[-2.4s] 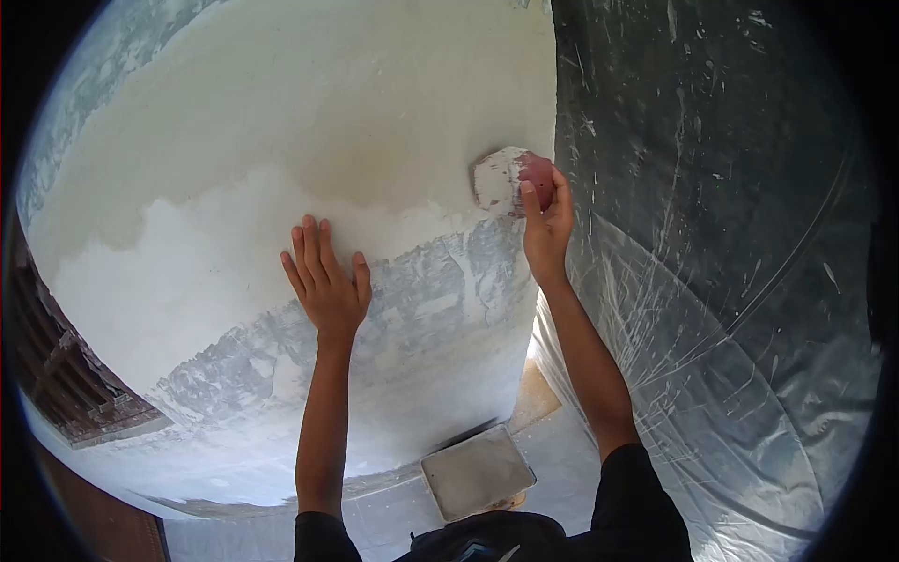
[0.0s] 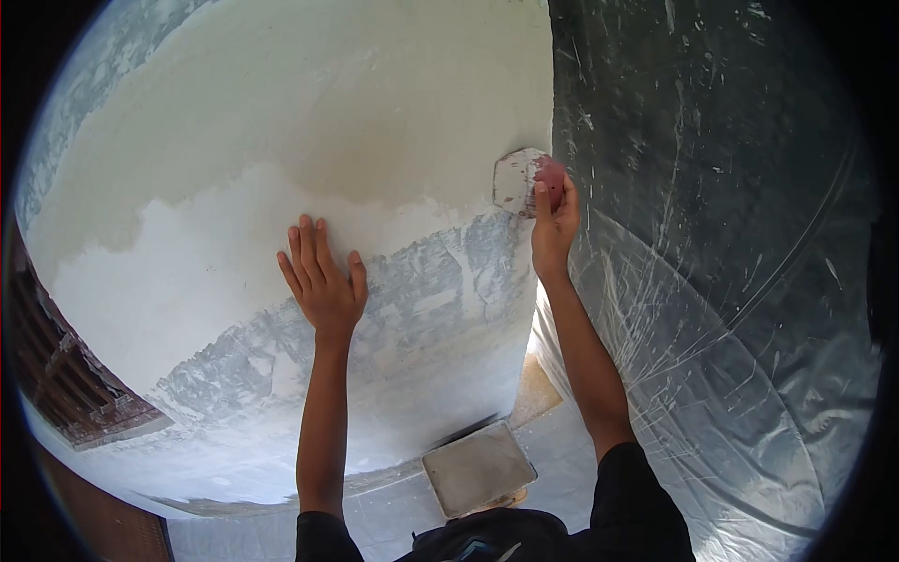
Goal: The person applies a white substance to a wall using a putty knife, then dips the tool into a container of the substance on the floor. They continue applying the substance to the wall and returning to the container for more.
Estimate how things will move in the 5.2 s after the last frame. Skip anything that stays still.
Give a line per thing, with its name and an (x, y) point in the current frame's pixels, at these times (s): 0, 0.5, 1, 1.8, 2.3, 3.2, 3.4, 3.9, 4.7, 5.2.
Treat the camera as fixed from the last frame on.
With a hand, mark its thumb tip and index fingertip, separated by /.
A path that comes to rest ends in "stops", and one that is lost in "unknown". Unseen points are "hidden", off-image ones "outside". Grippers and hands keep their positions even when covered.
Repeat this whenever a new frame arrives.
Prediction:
red putty scraper coated in white plaster: (528, 183) (518, 192) (532, 187) (529, 176) (520, 182) (563, 164) (493, 174) (527, 160) (570, 213) (515, 341)
right hand: (539, 184)/(550, 167) (541, 190)/(550, 172) (545, 189)/(555, 172) (541, 178)/(553, 163) (544, 181)/(554, 164) (571, 167)/(580, 153) (516, 174)/(526, 152) (547, 162)/(552, 147) (582, 215)/(586, 205) (529, 339)/(530, 329)

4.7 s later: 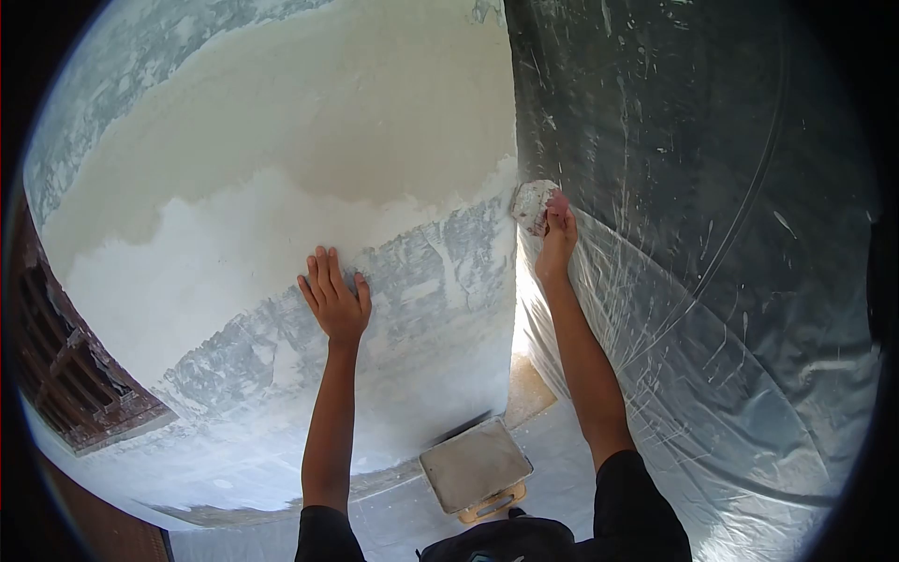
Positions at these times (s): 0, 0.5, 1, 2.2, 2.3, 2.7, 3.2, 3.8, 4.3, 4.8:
red putty scraper coated in white plaster: (539, 207) (497, 327) (494, 441) (489, 478) (490, 477) (495, 474) (503, 468) (501, 450) (491, 372) (520, 252)
left hand: (353, 276)/(330, 252) (387, 357)/(369, 328) (419, 455)/(408, 436) (442, 502)/(432, 495) (442, 502)/(432, 496) unknown
right hand: (551, 207)/(554, 198) (510, 325)/(510, 316) (501, 437)/(501, 432) (496, 474)/(490, 474) (497, 473)/(490, 473) (501, 470)/(492, 470) (506, 465)/(500, 466) (504, 443)/(501, 441) (505, 371)/(503, 359) (532, 263)/(530, 245)

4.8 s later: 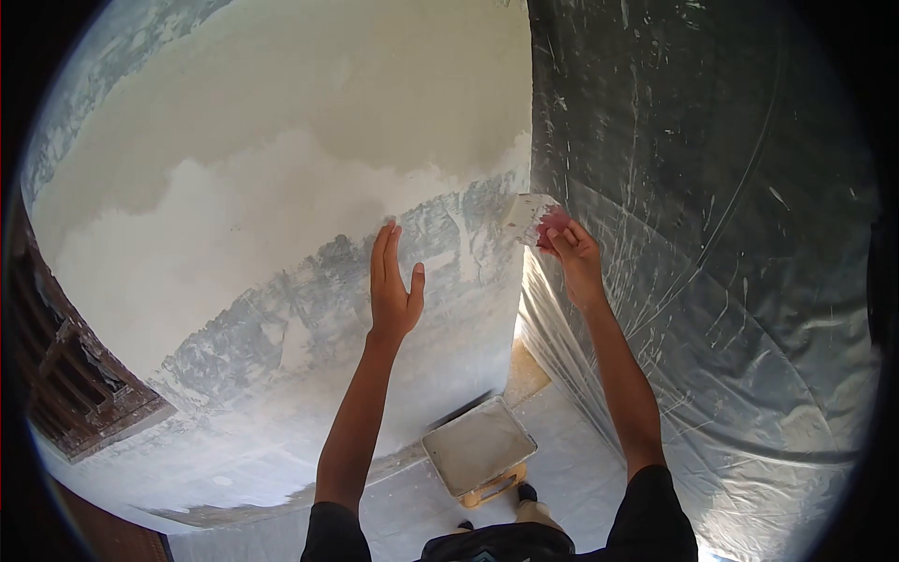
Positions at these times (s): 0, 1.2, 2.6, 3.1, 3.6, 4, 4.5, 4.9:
red putty scraper coated in white plaster: (538, 222) (516, 170) (543, 150) (552, 135) (533, 146) (524, 156) (524, 162) (537, 160)
right hand: (550, 232)/(547, 216) (526, 191)/(519, 173) (554, 151)/(560, 136) (564, 137)/(575, 127) (541, 147)/(548, 132) (542, 154)/(547, 138) (541, 160)/(546, 145) (550, 160)/(556, 147)

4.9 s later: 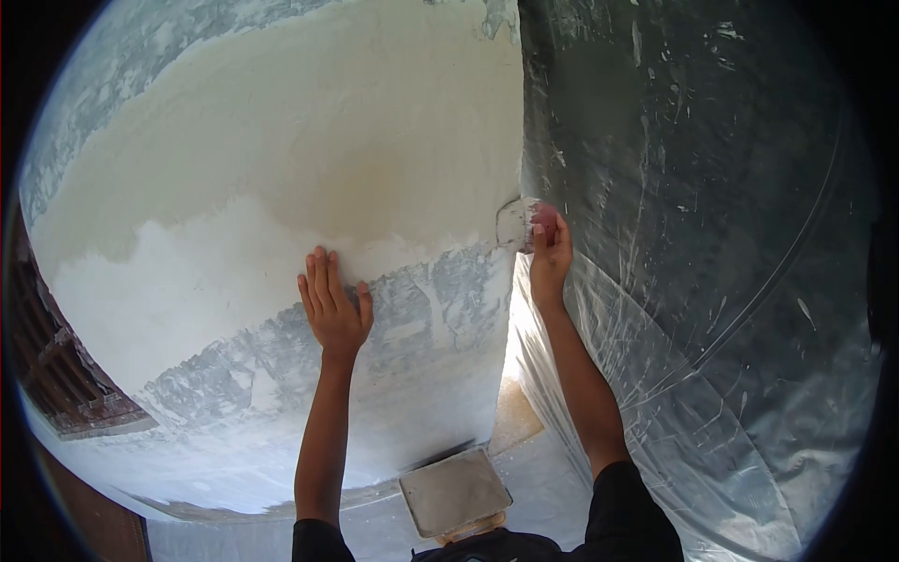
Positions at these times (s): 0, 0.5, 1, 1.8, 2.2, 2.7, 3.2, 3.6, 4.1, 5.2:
red putty scraper coated in white plaster: (527, 225) (550, 207) (530, 212) (515, 229) (514, 233) (547, 224) (515, 225) (540, 207) (518, 208) (543, 207)
right hand: (541, 226)/(551, 210) (555, 210)/(567, 196) (543, 214)/(553, 197) (536, 227)/(544, 210) (532, 233)/(541, 215) (550, 226)/(559, 213) (533, 225)/(542, 207) (543, 210)/(554, 196) (542, 206)/(553, 191) (550, 209)/(558, 195)

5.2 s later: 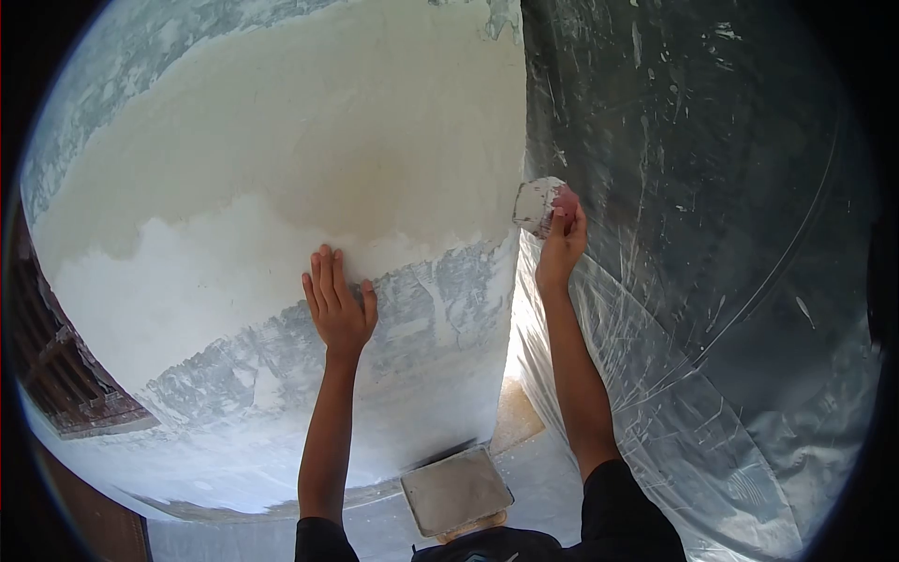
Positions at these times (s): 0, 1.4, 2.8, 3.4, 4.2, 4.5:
red putty scraper coated in white plaster: (545, 207) (526, 214) (530, 214) (530, 212) (552, 215) (550, 217)

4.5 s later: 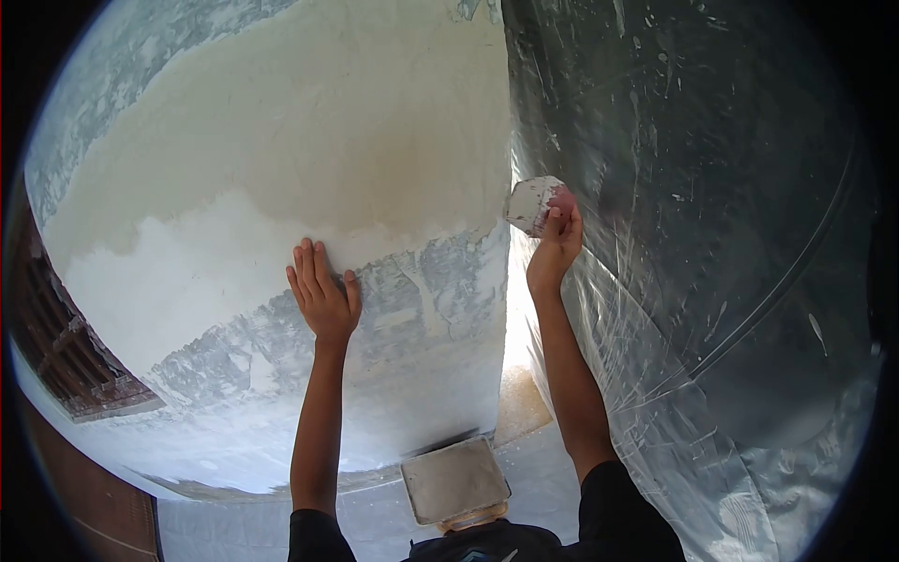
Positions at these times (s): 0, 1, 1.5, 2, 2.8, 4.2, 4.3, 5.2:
red putty scraper coated in white plaster: (541, 205) (518, 185) (539, 176) (510, 183) (540, 173) (531, 215) (548, 236) (470, 455)
right hand: (550, 209)/(557, 196) (538, 187)/(545, 171) (548, 178)/(558, 167) (532, 183)/(541, 169) (550, 176)/(555, 164) (541, 218)/(551, 205) (557, 242)/(567, 229) (478, 451)/(478, 445)

